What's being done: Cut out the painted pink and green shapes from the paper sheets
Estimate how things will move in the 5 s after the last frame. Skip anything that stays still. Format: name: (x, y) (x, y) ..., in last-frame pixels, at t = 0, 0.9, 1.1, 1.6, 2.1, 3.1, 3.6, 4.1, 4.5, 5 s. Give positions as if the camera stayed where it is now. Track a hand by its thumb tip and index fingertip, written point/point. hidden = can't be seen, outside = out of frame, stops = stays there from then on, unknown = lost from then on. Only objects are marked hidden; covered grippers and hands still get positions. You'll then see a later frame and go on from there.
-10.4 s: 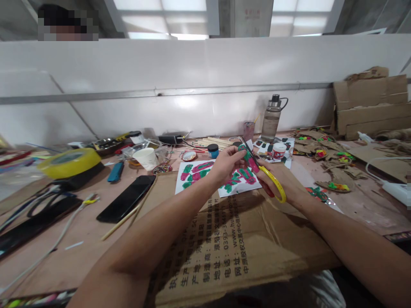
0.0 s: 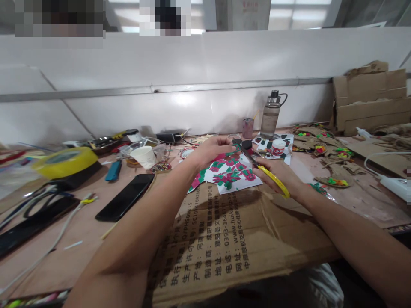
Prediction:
red and yellow handled scissors: (263, 170) (258, 176) (255, 188) (247, 205) (251, 209) stops
white sheet with pink and green shapes: (222, 173) (222, 173) (222, 173) (222, 173) (222, 173) (222, 173) (222, 173) (222, 173) (222, 173) (205, 175)
pink and green paper cutout: (234, 148) (218, 153) (199, 134) (220, 146) (207, 176) (216, 180) (219, 180) (218, 180) (219, 185) (220, 191)
white paper offcut: (243, 161) (234, 164) (234, 169) (234, 169) (234, 169) (254, 158) hidden hidden hidden hidden
left hand: (241, 151)/(235, 152) (220, 157)/(213, 150) (206, 130)/(199, 130) (233, 142)/(227, 144) (218, 175)/(207, 178) (220, 189)/(214, 189) (221, 189)/(214, 189) (220, 188)/(213, 189) (222, 193)/(217, 193) (222, 197)/(219, 196)
right hand: (250, 171)/(250, 168) (247, 177)/(249, 175) (246, 197)/(246, 190) (259, 212)/(240, 202) (247, 187)/(245, 188) (262, 168)/(262, 168) unknown

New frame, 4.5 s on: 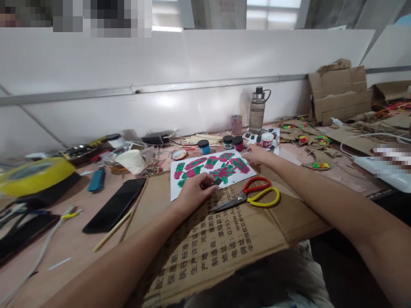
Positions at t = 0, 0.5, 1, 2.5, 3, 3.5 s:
white sheet with pink and green shapes: (213, 169) (201, 170) (200, 165) (231, 144) stops
pink and green paper cutout: (215, 181) (216, 187) (211, 192) stops
left hand: (218, 187)/(214, 188) (219, 191)/(216, 191) (221, 194)/(217, 197) unknown
right hand: (239, 159)/(243, 157) (232, 165)/(235, 161) (231, 160)/(234, 157) (256, 143)/(257, 140) stops

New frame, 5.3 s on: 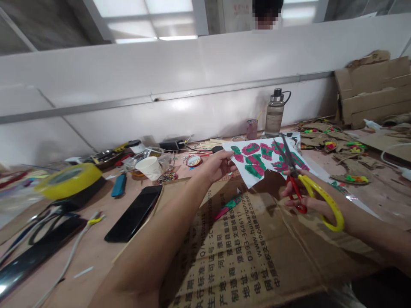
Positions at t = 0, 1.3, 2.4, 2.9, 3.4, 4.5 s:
red and yellow handled scissors: (301, 181) (280, 188) (272, 161) (275, 165) (302, 185) (276, 189)
white sheet with pink and green shapes: (265, 157) (255, 154) (251, 137) (252, 148) (258, 153) (258, 151)
left hand: (235, 153)/(234, 152) (227, 146)/(229, 146) (220, 148)/(224, 147) (223, 155)/(225, 155) (231, 157)/(230, 160) (239, 162)/(243, 163)
right hand: (297, 197)/(291, 187) (288, 201)/(275, 194) (267, 167)/(270, 166) (272, 170)/(274, 169) (301, 189)/(296, 189) (265, 181)/(273, 197)

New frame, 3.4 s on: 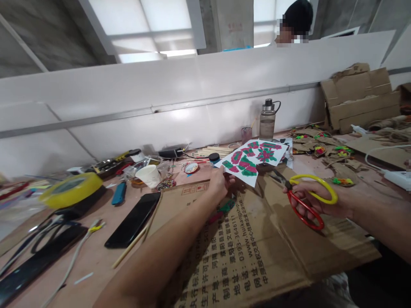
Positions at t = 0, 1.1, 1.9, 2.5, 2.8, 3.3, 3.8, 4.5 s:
red and yellow handled scissors: (292, 188) (267, 192) (265, 191) (263, 190) (262, 190) (264, 190) (267, 187) (267, 186)
left hand: (226, 163)/(225, 166) (233, 168)/(237, 168) (244, 168)/(240, 171) (250, 173)/(243, 174) stops
right hand: (290, 192)/(287, 192) (256, 185)/(264, 200) unknown

